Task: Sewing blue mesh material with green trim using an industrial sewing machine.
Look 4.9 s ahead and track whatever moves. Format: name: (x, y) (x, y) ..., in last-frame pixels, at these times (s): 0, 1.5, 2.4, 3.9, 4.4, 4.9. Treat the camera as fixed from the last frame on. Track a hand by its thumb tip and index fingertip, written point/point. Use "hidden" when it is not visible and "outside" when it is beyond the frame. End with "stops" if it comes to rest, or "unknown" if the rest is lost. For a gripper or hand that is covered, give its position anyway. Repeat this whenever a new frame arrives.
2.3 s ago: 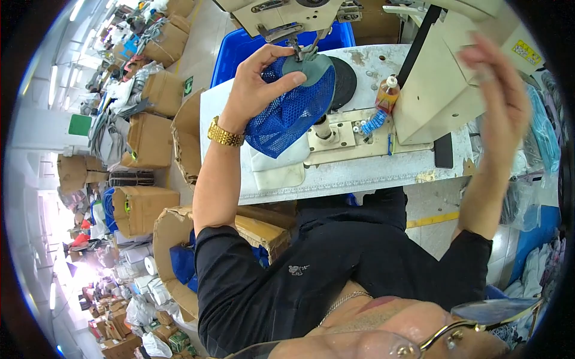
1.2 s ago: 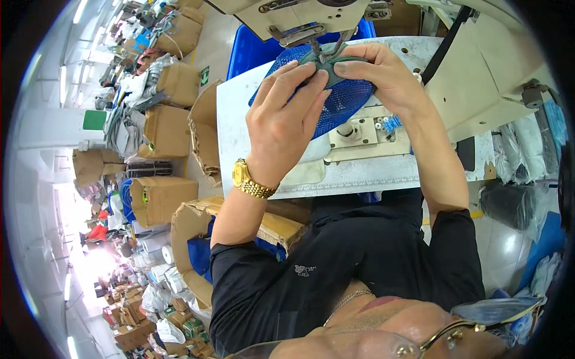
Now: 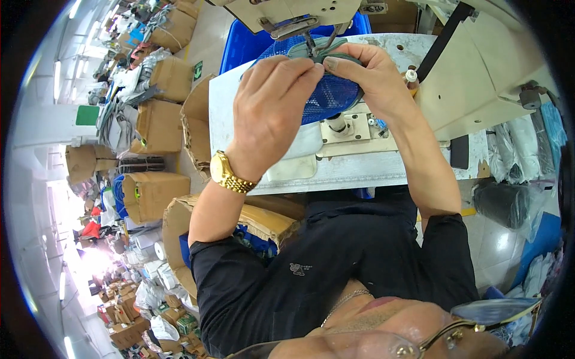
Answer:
blue mesh pouch with green trim: (319, 83) (314, 81) (311, 79) (319, 75) (321, 73) (327, 67)
left hand: (304, 86)/(316, 68) (281, 80)/(305, 65) (280, 69)/(300, 60) (286, 53)/(303, 48) (307, 65)/(298, 49) (308, 63)/(301, 46)
right hand: (327, 64)/(318, 61) (320, 74)/(309, 66) (319, 74)/(312, 66) unknown

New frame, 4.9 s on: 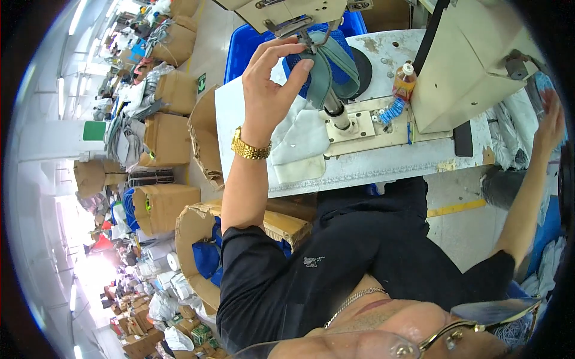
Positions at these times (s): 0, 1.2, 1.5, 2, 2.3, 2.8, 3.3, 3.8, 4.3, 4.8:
blue mesh pouch with green trim: (323, 66) (315, 63) (315, 62) (306, 66) (306, 70) (305, 77) (298, 101) (300, 100) (293, 95) (289, 86)
left hand: (306, 64)/(297, 49) (310, 63)/(303, 52) (305, 59)/(298, 48) (301, 55)/(296, 51) (303, 53)/(295, 54) (307, 60)/(302, 54) (302, 68)/(302, 55) (315, 85)/(304, 60) stops

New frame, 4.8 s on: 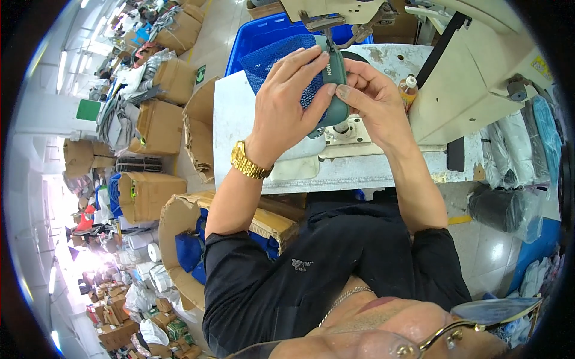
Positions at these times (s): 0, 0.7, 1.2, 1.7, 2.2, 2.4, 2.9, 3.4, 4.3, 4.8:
blue mesh pouch with green trim: (304, 79) (300, 67) (303, 67) (303, 78) (293, 87) (286, 84) (296, 107) (314, 112) (335, 107) (337, 103)
left hand: (330, 86)/(324, 58) (332, 96)/(327, 66) (332, 83)/(323, 51) (330, 69)/(320, 42) (325, 65)/(318, 40) (322, 64)/(317, 38) (322, 64)/(323, 39) (328, 59)/(323, 38) (353, 99)/(319, 37) (356, 85)/(320, 36)
right hand: (339, 87)/(334, 64) (341, 85)/(333, 68) (344, 76)/(335, 65) (342, 74)/(335, 64) (330, 90)/(325, 73) (312, 105)/(311, 83) (318, 96)/(309, 96) (334, 88)/(331, 82) (351, 60)/(343, 54) (351, 47)/(343, 46)

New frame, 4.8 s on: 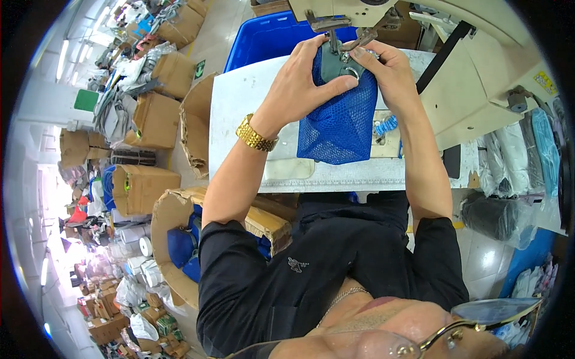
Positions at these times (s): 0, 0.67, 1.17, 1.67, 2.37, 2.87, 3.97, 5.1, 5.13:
blue mesh pouch with green trim: (336, 106) (334, 103) (329, 104) (334, 104) (326, 105) (318, 100) (329, 93) (323, 90) (323, 90)
left hand: (356, 90)/(323, 38) (345, 73)/(335, 50) (339, 68)/(333, 61) (342, 85)/(341, 59) (349, 69)/(309, 78) (317, 64)/(312, 63) (327, 72)/(317, 61) (323, 65)/(313, 53) (323, 65)/(313, 53)
right hand: (353, 51)/(345, 49) (365, 64)/(357, 38) unknown

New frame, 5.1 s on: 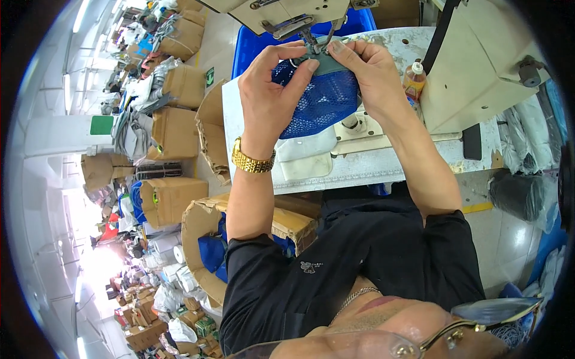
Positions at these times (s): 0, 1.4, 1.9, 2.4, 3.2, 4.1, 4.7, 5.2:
blue mesh pouch with green trim: (318, 90) (310, 84) (310, 83) (314, 77) (311, 68) (318, 62) (315, 63) (311, 70)
left hand: (312, 64)/(300, 53) (313, 61)/(305, 44) (314, 56)/(310, 42) (314, 54)/(311, 41) (320, 68)/(316, 52) (319, 68)/(311, 45) (318, 61)/(311, 41) (319, 59)/(306, 46)

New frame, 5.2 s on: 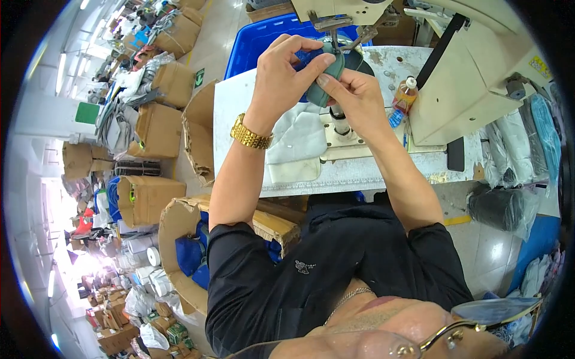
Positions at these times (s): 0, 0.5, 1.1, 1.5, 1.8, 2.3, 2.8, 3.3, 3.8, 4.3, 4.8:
blue mesh pouch with green trim: (322, 70) (310, 81) (300, 97) (299, 95) (300, 90) (300, 87) (298, 80) (301, 79) (304, 83) (304, 87) (299, 92)
left hand: (331, 60)/(320, 47) (327, 64)/(323, 50) (332, 81)/(328, 53) (337, 91)/(326, 54) (338, 100)/(332, 67) (338, 88)/(328, 55) (336, 97)/(331, 68) (333, 83)/(328, 53) (331, 76)/(326, 46) (330, 67)/(322, 41) (327, 60)/(328, 38)
right hand: (319, 78)/(322, 93) (320, 95)/(319, 84) (340, 113)/(336, 81) (343, 120)/(337, 93) (346, 127)/(336, 102) (346, 114)/(336, 92) (342, 102)/(332, 82) (343, 87)/(332, 75) (340, 78)/(331, 70) (331, 83)/(325, 81) (320, 88)/(319, 94)

